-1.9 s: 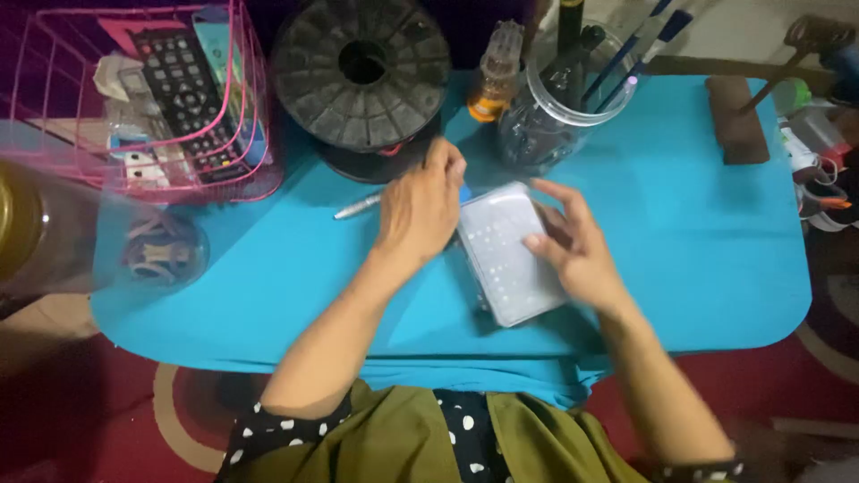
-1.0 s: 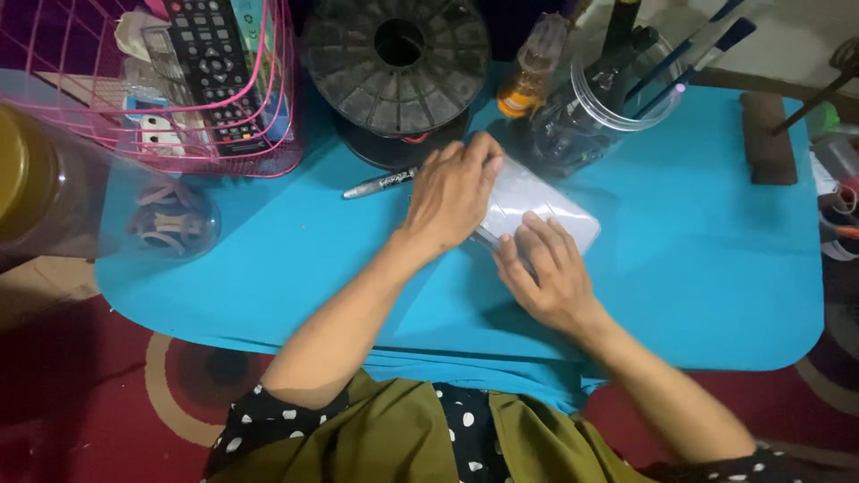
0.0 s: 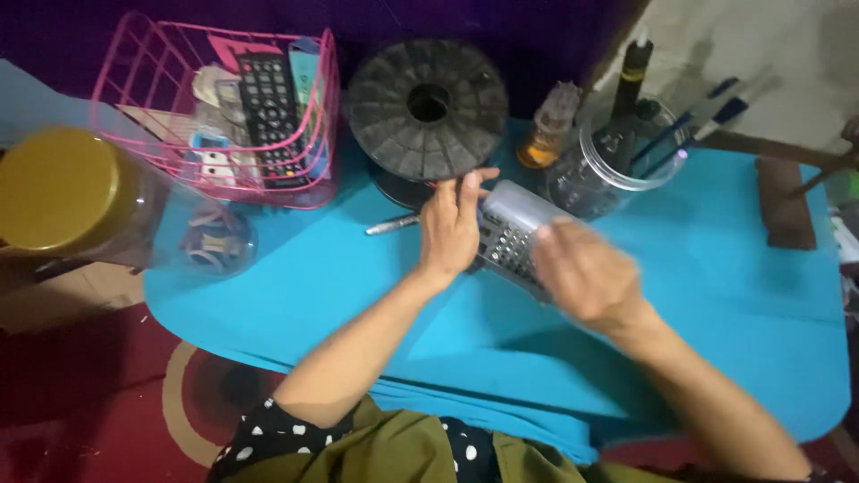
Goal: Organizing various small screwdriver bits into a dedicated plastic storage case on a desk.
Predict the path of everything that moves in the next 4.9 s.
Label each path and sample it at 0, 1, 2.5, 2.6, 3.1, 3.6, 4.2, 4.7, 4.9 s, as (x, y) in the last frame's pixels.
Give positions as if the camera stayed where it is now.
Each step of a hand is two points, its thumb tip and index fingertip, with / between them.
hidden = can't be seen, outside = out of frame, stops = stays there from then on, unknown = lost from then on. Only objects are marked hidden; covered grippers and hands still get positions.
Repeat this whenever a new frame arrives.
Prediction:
plastic screwdriver bit case with clear lid: (521, 239) (548, 242) (552, 238) (555, 237) (548, 241) (534, 251) (524, 251) stops
left hand: (473, 177)/(485, 172) (517, 241)/(522, 233) (524, 286)/(508, 273) (524, 287)/(508, 273) (510, 224)/(500, 194) (507, 211)/(490, 167) (489, 199)/(483, 205) (487, 203)/(480, 209) (488, 201)/(475, 193)
right hand: (544, 252)/(546, 232) (620, 217)/(613, 198) (615, 214)/(629, 198) (617, 218)/(653, 208) (626, 207)/(633, 214) (604, 208)/(617, 209) (556, 285)/(556, 274) (538, 311)/(532, 299) (531, 312)/(532, 300)

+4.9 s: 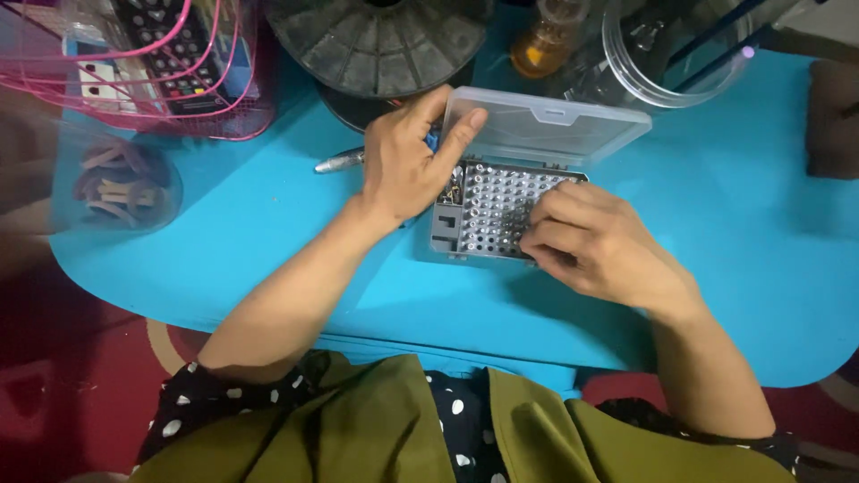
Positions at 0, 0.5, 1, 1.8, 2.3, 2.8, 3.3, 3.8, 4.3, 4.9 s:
small metal screwdriver bit: hidden hidden hidden hidden hidden hidden (497, 223) (483, 191) (484, 192) (479, 186)
left hand: (478, 116)/(460, 103) (473, 120)/(450, 113) (494, 155)/(449, 171) (478, 220)/(481, 208) (477, 231)/(474, 217) (481, 231)/(476, 216) (493, 234)/(481, 216) (498, 203)/(480, 188) stops
right hand: (530, 258)/(533, 245) (533, 234)/(535, 227) (503, 255)/(497, 246) (503, 250)/(494, 246) (497, 255)/(491, 241) (506, 249)/(495, 243) (519, 264)/(512, 248) (514, 252)/(511, 245) (524, 248)/(500, 244) (549, 260)/(517, 244)

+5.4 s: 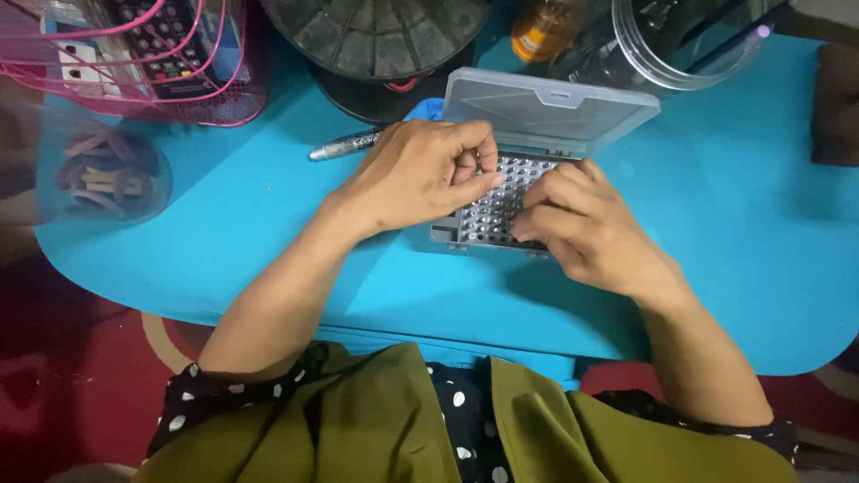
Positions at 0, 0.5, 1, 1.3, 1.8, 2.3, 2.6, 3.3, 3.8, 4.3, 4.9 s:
right hand: (532, 238)/(523, 235) (519, 233)/(514, 231) (567, 232)/(536, 227) (560, 244)/(548, 231) (552, 254)/(544, 240) (533, 245)/(531, 232) (531, 243)/(529, 234) (571, 244)/(560, 233) (563, 261)/(551, 244) (561, 252)/(560, 239) (545, 239)/(544, 233)

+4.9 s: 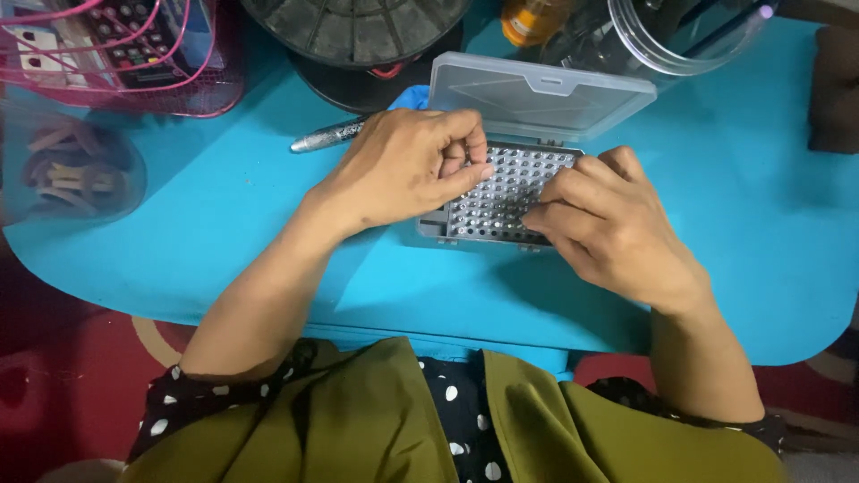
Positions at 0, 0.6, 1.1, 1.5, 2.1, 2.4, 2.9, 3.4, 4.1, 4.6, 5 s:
small metal screwdriver bit: (468, 156) (466, 152) (459, 149) stops
right hand: (536, 229)/(535, 223) (577, 213)/(562, 202) (548, 234)/(556, 226) (575, 227)/(577, 213) (559, 228)/(562, 225) (558, 229)/(561, 226) (541, 230)/(548, 223) (536, 228)/(538, 225) (560, 203)/(567, 194) (557, 206)/(556, 197) (545, 233)/(554, 223)

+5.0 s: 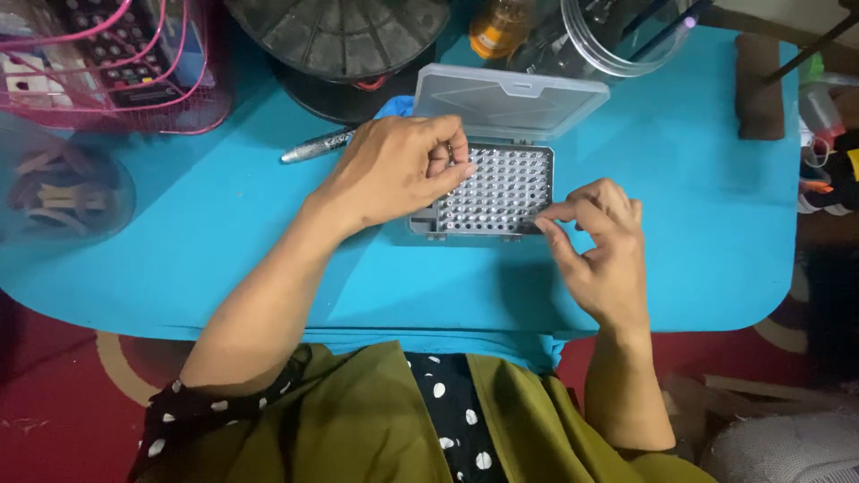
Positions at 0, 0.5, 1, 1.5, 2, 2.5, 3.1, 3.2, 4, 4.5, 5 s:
right hand: (538, 230)/(546, 220) (542, 226)/(546, 217) (537, 226)/(534, 220) (551, 224)/(557, 213) (553, 224)/(554, 214) (508, 232)/(511, 227) (478, 233)/(472, 228) (477, 234)/(471, 229) (557, 218)/(564, 211) (554, 214)/(550, 203) (549, 208)/(555, 202)

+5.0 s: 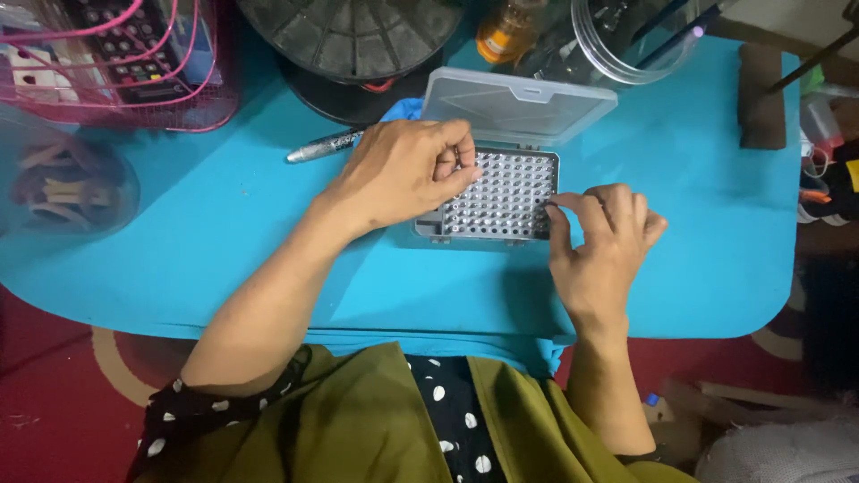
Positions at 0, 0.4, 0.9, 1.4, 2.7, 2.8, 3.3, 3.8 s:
right hand: (550, 208)/(557, 202) (553, 201)/(557, 197) (546, 188)/(548, 185) (557, 186)/(561, 179) (572, 206)/(577, 200) (558, 202)/(565, 197) (562, 200)/(562, 189) (555, 190)/(547, 182)

